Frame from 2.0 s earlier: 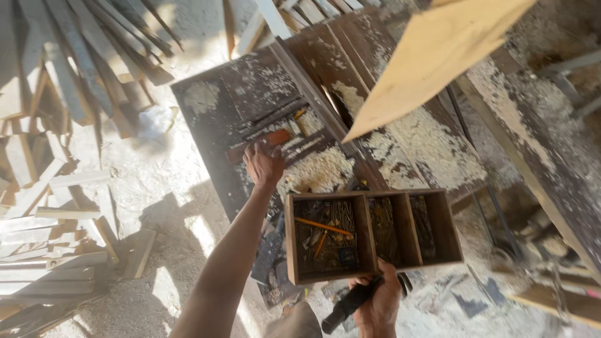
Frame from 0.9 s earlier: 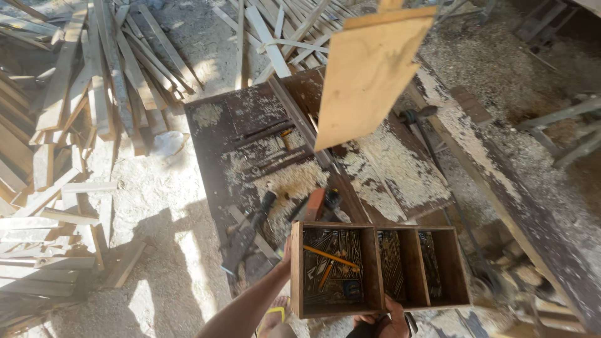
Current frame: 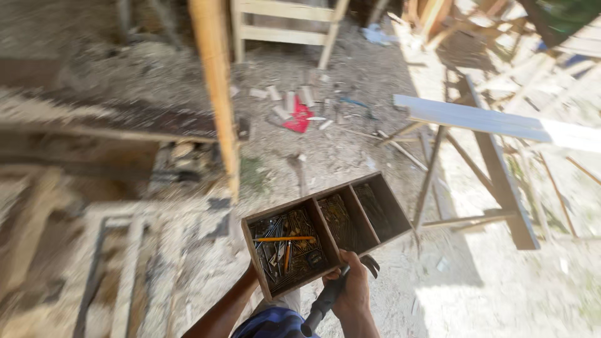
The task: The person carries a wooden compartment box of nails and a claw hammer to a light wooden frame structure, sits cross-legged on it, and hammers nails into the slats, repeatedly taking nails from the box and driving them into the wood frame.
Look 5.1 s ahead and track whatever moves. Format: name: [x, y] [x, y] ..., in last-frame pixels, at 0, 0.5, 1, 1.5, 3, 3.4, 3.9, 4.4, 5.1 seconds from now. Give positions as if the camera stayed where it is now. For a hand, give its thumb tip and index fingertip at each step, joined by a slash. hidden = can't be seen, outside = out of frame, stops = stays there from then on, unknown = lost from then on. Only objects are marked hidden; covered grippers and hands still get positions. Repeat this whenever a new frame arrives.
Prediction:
wooden compartment box of nails: [327, 233] [391, 141] [402, 66] [400, 21] outside outside outside outside outside
claw hammer with black handle: [336, 289] [393, 186] [407, 97] [400, 47] outside outside outside outside outside
reddish-brown rectangular block: hidden hidden [331, 101] [334, 49] outside outside hidden hidden outside
left hand: [282, 242]/[284, 244] [327, 169]/[324, 173] [343, 109]/[336, 114] [344, 55]/[335, 56] outside outside outside outside outside
right hand: [345, 249]/[338, 251] [405, 156]/[399, 155] [412, 79]/[409, 81] [407, 29]/[404, 30] outside outside outside outside outside

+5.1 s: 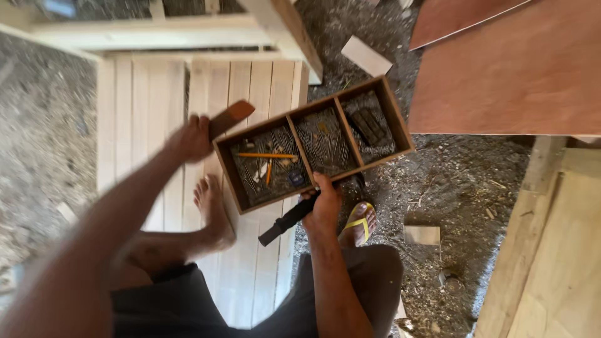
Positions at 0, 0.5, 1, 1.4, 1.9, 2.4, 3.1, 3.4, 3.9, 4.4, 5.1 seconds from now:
wooden compartment box of nails: [315, 144] [304, 137] [257, 157] [215, 147] [182, 136] [177, 146] [177, 146] [179, 146] [168, 123] [177, 155] [177, 186]
claw hammer with black handle: [305, 208] [290, 204] [267, 218] [258, 178] [258, 161] [257, 152] [263, 157] [256, 159] [260, 160] [258, 164] [255, 162]
reddish-brown rectangular block: [224, 122] [225, 91] [217, 140] [168, 136] [168, 160] [166, 146] [209, 159] [161, 172] stops
left hand: [220, 139]/[209, 119] [211, 113]/[207, 94] [216, 153]/[217, 146] [187, 171]/[186, 147] [196, 158]/[190, 164] [191, 161]/[172, 159] [220, 166]/[199, 150] [214, 121]/[195, 127] [203, 140]/[201, 117] [193, 176]/[191, 172] [249, 165]/[250, 167]
right hand: [318, 175]/[321, 177] [305, 172]/[308, 175] [272, 185]/[271, 189] [236, 150]/[247, 154] [244, 148]/[246, 142] [243, 140]/[245, 137] [250, 144]/[252, 143] [244, 148]/[246, 145] [247, 145]/[250, 144] [245, 152]/[247, 148] [240, 154]/[241, 143]

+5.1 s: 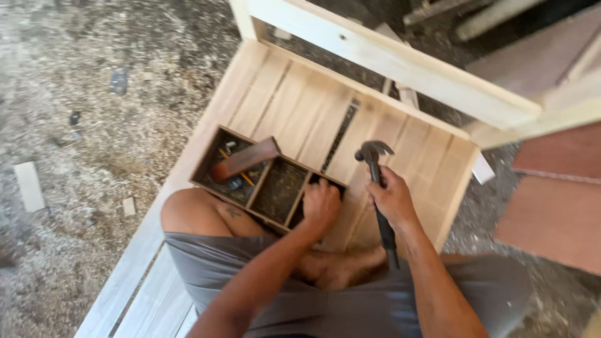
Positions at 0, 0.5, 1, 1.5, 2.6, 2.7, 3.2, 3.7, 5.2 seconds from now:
claw hammer with black handle: [380, 199] [375, 199] [336, 139] [330, 141] [476, 191] [496, 194] [488, 187] [487, 185] [480, 185]
left hand: [332, 194]/[328, 196] [337, 202]/[335, 194] [239, 72]/[242, 69] [257, 97]/[248, 83] [412, 136]/[419, 132] [443, 143]/[446, 141] [452, 153]/[460, 149] [453, 153]/[457, 152] [442, 197]/[441, 172]
right hand: [367, 184]/[366, 173] [362, 183]/[359, 173] [323, 128]/[324, 117] [317, 131]/[328, 116] [473, 192]/[472, 203] [497, 190]/[492, 200] [489, 185]/[483, 198] [485, 186]/[480, 195] [477, 185]/[474, 190]

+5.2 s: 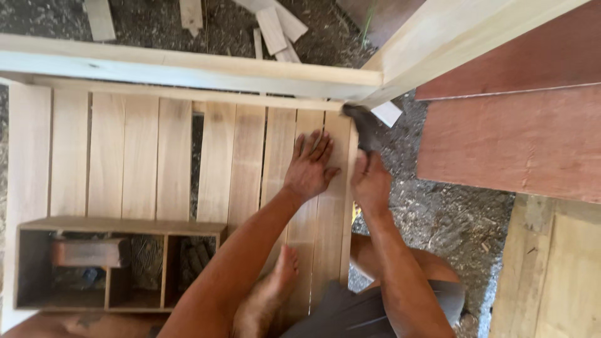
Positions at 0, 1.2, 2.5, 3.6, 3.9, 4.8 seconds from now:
claw hammer with black handle: [366, 148] [358, 147] [361, 143] [353, 139] [349, 134] [104, 112]
long pale wooden slat: [28, 178] [28, 178] [28, 178] [2, 319] [13, 299] outside
left hand: [339, 169]/[330, 141] [338, 169]/[330, 140] [315, 166]/[308, 133] [89, 167]/[30, 170] [85, 176]/[40, 183] [87, 172]/[87, 177]
right hand: [361, 151]/[363, 155] [356, 148]/[362, 158] [352, 140]/[361, 147] [339, 142]/[361, 147] [335, 137]/[354, 143] [97, 117]/[122, 127]

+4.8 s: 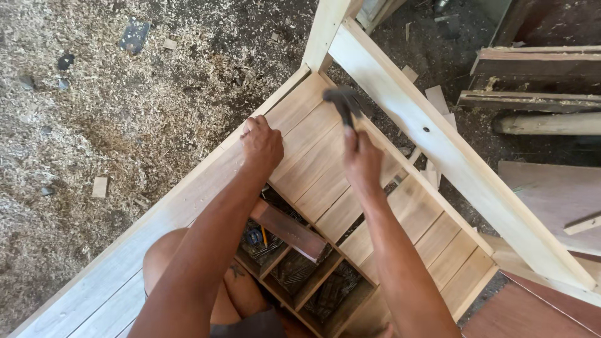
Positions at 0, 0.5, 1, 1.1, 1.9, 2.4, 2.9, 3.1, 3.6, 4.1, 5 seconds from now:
claw hammer with black handle: [350, 131] [327, 120] [330, 131] [332, 143] [345, 172] [312, 154] [310, 150] [310, 150] [316, 158] [352, 173] [337, 126]
long pale wooden slat: [178, 218] [172, 218] [136, 246] [136, 246] [142, 251] [141, 244] [148, 233] [148, 233] [159, 230] [181, 221] [181, 219]
left hand: [275, 143]/[267, 144] [278, 144]/[269, 146] [237, 142]/[228, 131] [198, 177]/[192, 169] [133, 278]/[90, 257] [118, 281]/[93, 260] [86, 269]/[66, 310] [97, 262]/[73, 298] [137, 212]/[102, 206] [307, 121]/[298, 96] [299, 127]/[292, 93]
right hand: [348, 133]/[345, 146] [323, 116]/[326, 130] [323, 123]/[331, 138] [324, 133]/[332, 145] [338, 161]/[344, 178] [306, 147]/[316, 164] [305, 148]/[310, 170] [304, 146]/[313, 166] [310, 150]/[317, 172] [353, 148]/[344, 174] [333, 124]/[337, 141]

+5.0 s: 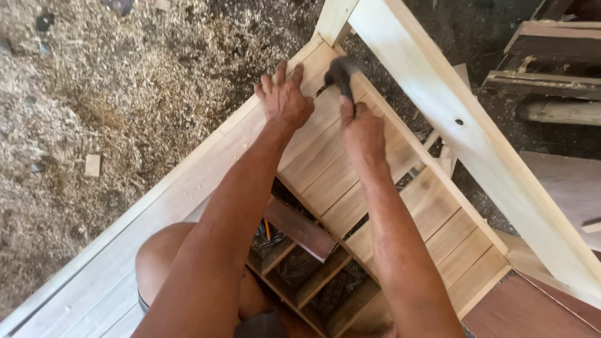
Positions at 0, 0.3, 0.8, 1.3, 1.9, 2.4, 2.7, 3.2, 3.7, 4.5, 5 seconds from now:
claw hammer with black handle: [349, 103] [354, 105] [377, 165] [369, 119] [345, 95] [370, 158] [369, 154] [369, 153] [368, 160] [371, 96] [360, 81]
small metal nail: hidden hidden hidden hidden hidden hidden hidden hidden [327, 96] [320, 51] [321, 53]
left hand: [306, 102]/[299, 63] [306, 102]/[300, 64] [307, 103]/[300, 69] [306, 105]/[298, 77] [305, 104]/[299, 76] [341, 315]/[342, 308] [357, 278]/[348, 273] [344, 287]/[357, 277] [319, 90]/[324, 89] [323, 59]/[326, 57] [323, 62]/[328, 60]
right hand: [345, 101]/[348, 120] [349, 103]/[350, 128] [373, 144]/[374, 169] [366, 116]/[367, 139] [338, 92]/[346, 109] [362, 154]/[370, 170] [364, 152]/[370, 170] [362, 151]/[370, 170] [362, 158]/[369, 175] [365, 103]/[366, 120] [355, 86]/[362, 107]

